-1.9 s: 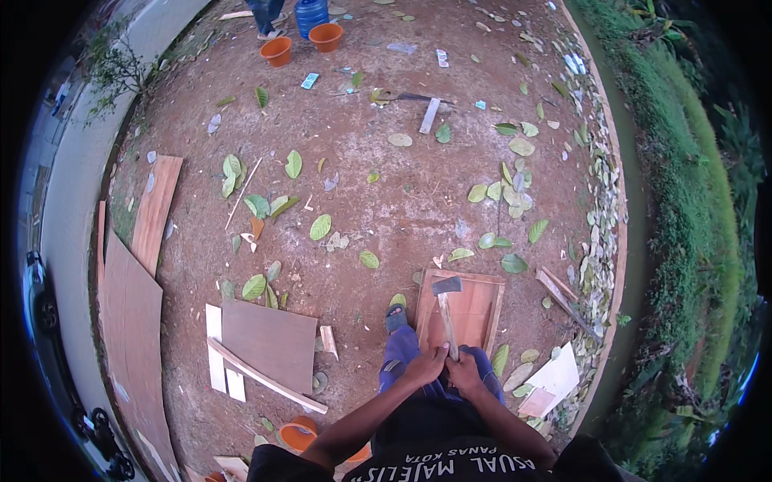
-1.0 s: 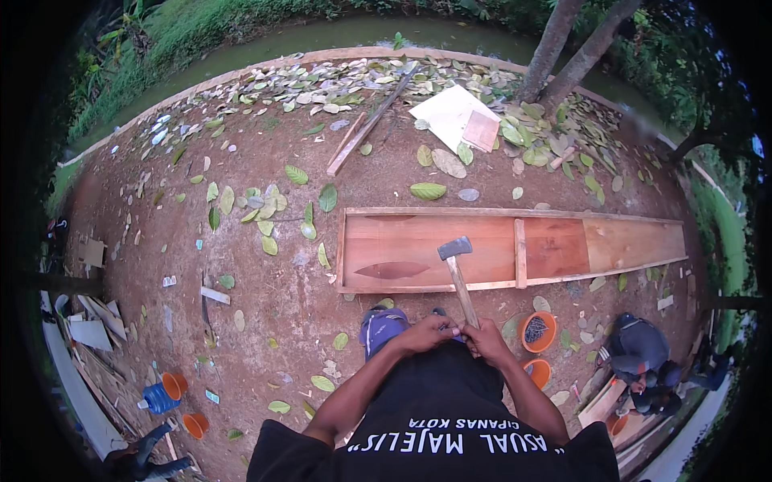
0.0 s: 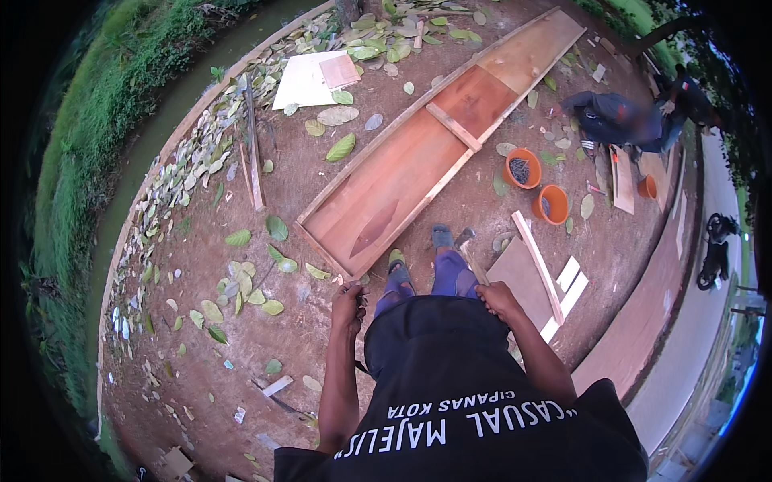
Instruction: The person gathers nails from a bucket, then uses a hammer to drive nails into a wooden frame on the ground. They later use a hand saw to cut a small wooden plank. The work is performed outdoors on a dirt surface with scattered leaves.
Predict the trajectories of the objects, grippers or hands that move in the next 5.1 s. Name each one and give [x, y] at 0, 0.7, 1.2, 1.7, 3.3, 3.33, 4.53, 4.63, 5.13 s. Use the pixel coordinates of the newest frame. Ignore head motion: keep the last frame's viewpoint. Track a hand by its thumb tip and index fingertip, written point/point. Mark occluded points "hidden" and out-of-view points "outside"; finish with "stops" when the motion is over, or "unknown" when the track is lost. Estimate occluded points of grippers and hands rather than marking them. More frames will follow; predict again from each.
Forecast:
hatchet-style hammer with wooden handle: [470, 259] [462, 265] [468, 249] [453, 231] [498, 138] [496, 137] [329, 258] [314, 242] [288, 247]
handful of nails: [359, 301] [390, 306] [381, 297] [407, 272] [493, 178] [495, 175] hidden hidden [252, 348]
left hand: [359, 284]/[359, 284] [403, 306]/[405, 302] [393, 291]/[394, 294] [423, 269]/[419, 278] [490, 169]/[491, 182] [492, 165]/[492, 179] [331, 353]/[334, 354] [344, 352]/[349, 352] [235, 339]/[241, 332]
right hand: [477, 288]/[480, 297] [473, 289]/[481, 303] [477, 285]/[483, 289] [446, 274]/[450, 281] [509, 171]/[511, 176] [507, 170]/[509, 175] [348, 254]/[357, 248] [333, 242]/[344, 234] [300, 274]/[308, 274]

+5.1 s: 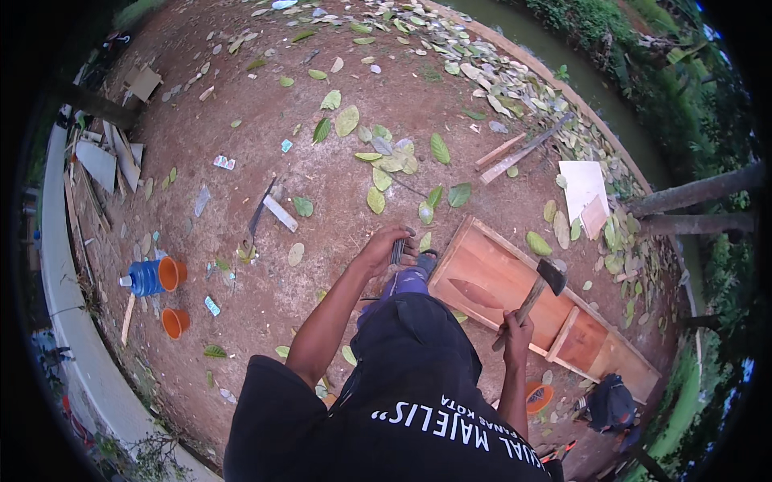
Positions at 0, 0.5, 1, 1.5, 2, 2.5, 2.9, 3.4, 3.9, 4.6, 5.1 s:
hatchet-style hammer with wooden handle: [532, 298] [511, 337] [535, 305] [567, 328] [612, 381] [625, 326] [621, 345] [634, 303] [637, 281] [640, 250] [636, 240]
handful of nails: [397, 251] [493, 334] [529, 313] [581, 347] [612, 367] [633, 294] [649, 203] [646, 258] [643, 261] [639, 265] hidden
short wooden plank: [625, 273] [625, 273] [625, 273] [625, 273] [625, 273] [625, 273] [625, 273] [625, 273] [625, 273] [641, 279] [622, 302]
left hand: [404, 228]/[412, 233] [515, 299]/[517, 331] [552, 295]/[542, 315] [572, 327]/[565, 339] [614, 369]/[609, 369] [633, 295]/[630, 295] [649, 207]/[646, 206] [646, 261]/[644, 260] [614, 269]/[614, 258] [638, 270]/[638, 265] [633, 277]/[629, 275]
right hand: [508, 310]/[509, 317] [481, 347]/[480, 349] [514, 320]/[511, 325] [552, 348]/[549, 348] [607, 382]/[603, 379] [624, 325]/[614, 329] [621, 336]/[615, 337] [637, 301]/[629, 307] [638, 271]/[630, 278] [652, 246]/[646, 241] [645, 237]/[642, 229]

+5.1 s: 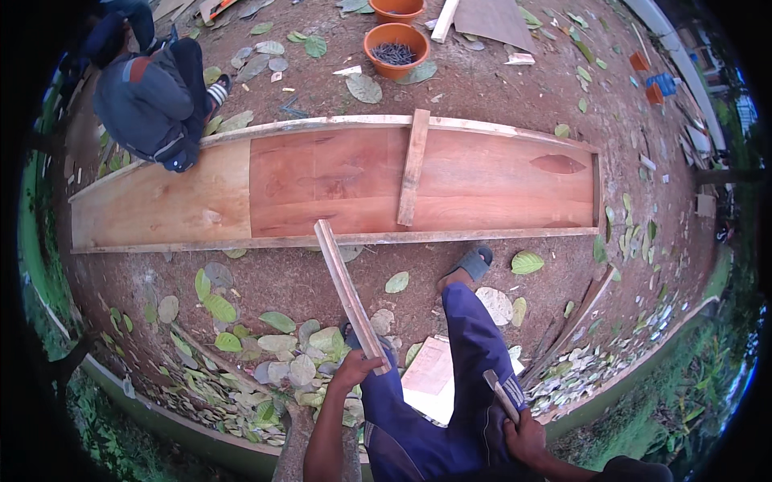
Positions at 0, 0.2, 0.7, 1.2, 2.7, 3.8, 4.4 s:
hatchet-style hammer with wooden handle: [502, 399] [523, 384] [564, 292] [582, 193] [509, 143] [461, 158] [466, 158]
short wooden plank: [350, 298] [400, 262] [534, 208] [550, 196] [523, 145] [504, 152] [505, 149]
left hand: [385, 359]/[386, 356] [427, 326]/[419, 329] [564, 250]/[552, 255] [588, 201]/[566, 182] [539, 153]/[539, 155] stops
right hand: [505, 423]/[521, 419] [525, 407]/[538, 409] [565, 308]/[558, 315] [581, 184]/[572, 196] [498, 138]/[498, 148] [461, 143]/[454, 147] [465, 142]/[457, 148]

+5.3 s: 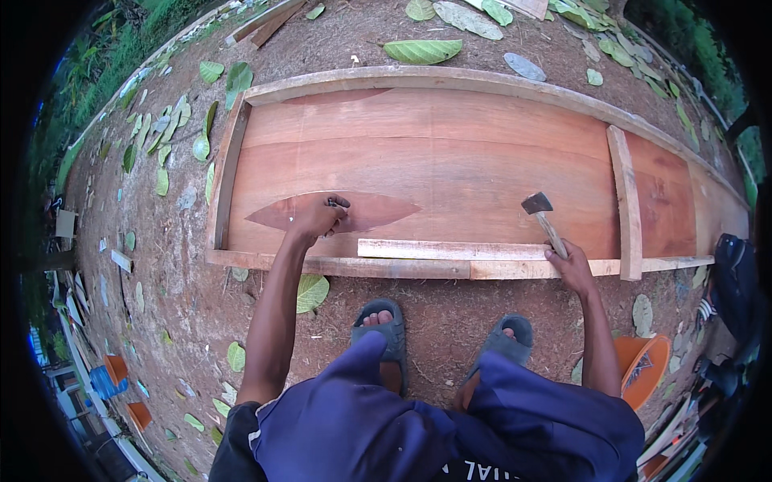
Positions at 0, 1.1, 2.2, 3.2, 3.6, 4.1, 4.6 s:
handful of nails: [337, 202] [363, 207] [370, 216] [351, 219] [358, 203] hidden hidden
left hand: [346, 211]/[348, 208] [372, 209]/[377, 202] [377, 221]/[378, 226] [363, 198]/[370, 193] [364, 195]/[367, 187] [351, 178]/[350, 174] [346, 177]/[345, 166]
right hand: [548, 253]/[548, 246] [548, 253]/[549, 246] [547, 253]/[548, 246] [546, 250]/[549, 243] [544, 248]/[547, 241] [535, 247]/[540, 242] [532, 243]/[537, 237]

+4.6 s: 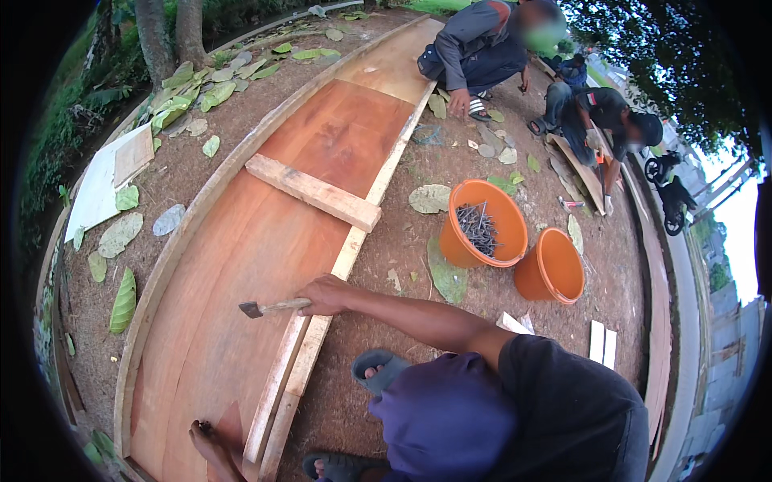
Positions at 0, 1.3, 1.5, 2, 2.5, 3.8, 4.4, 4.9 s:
hatchet-style hammer with wooden handle: [275, 306] [282, 274] [282, 274] [282, 274] [282, 274] [282, 274] hidden hidden
short wooden plank: [276, 383] [266, 381] [271, 380] [265, 371] [250, 404] outside hidden hidden
left hand: [206, 427]/[197, 422] [255, 434]/[241, 444] [261, 430]/[246, 439] [252, 418]/[231, 427] [236, 471]/[223, 475] outside unknown
right hand: [300, 315]/[301, 303] [292, 311]/[288, 292] [300, 303]/[299, 284] [296, 289]/[297, 273] [286, 321]/[274, 302] [280, 459]/[263, 450] unknown

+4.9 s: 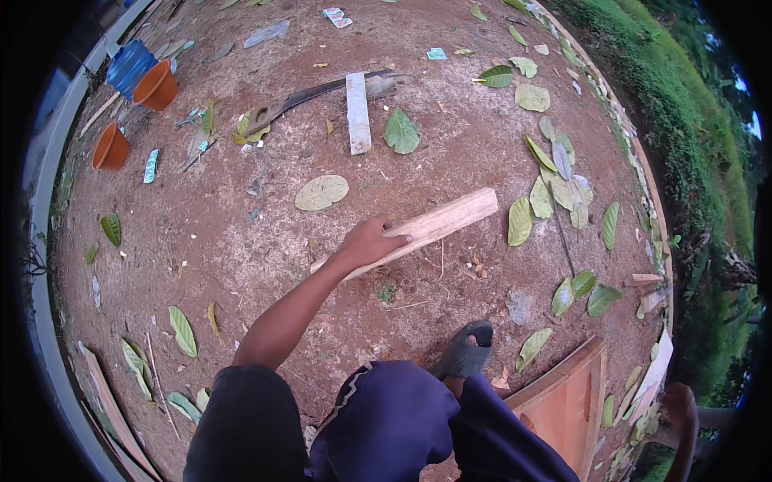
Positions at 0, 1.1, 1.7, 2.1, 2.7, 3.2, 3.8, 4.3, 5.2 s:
short wooden plank: [410, 234] [329, 131] [329, 131] [336, 114] [319, 118] stops
hand saw: [304, 96] [302, 81] [398, 90] [398, 94] [352, 110] [324, 121] [319, 123] [318, 120] [313, 118]
left hand: [410, 242]/[387, 228] [273, 109]/[265, 111] [331, 156]/[352, 139] [312, 146]/[317, 121] [307, 112]/[314, 109] [318, 109]/[310, 117] [316, 110]/[304, 112] [320, 105]/[308, 121] [322, 104]/[306, 125]
right hand: [666, 392]/[667, 391] [322, 127]/[329, 122] [367, 169]/[401, 148] [402, 175]/[414, 171] [365, 188]/[374, 182] [335, 184]/[348, 175] [331, 185]/[343, 172] [330, 185]/[343, 169] [323, 185]/[335, 169]

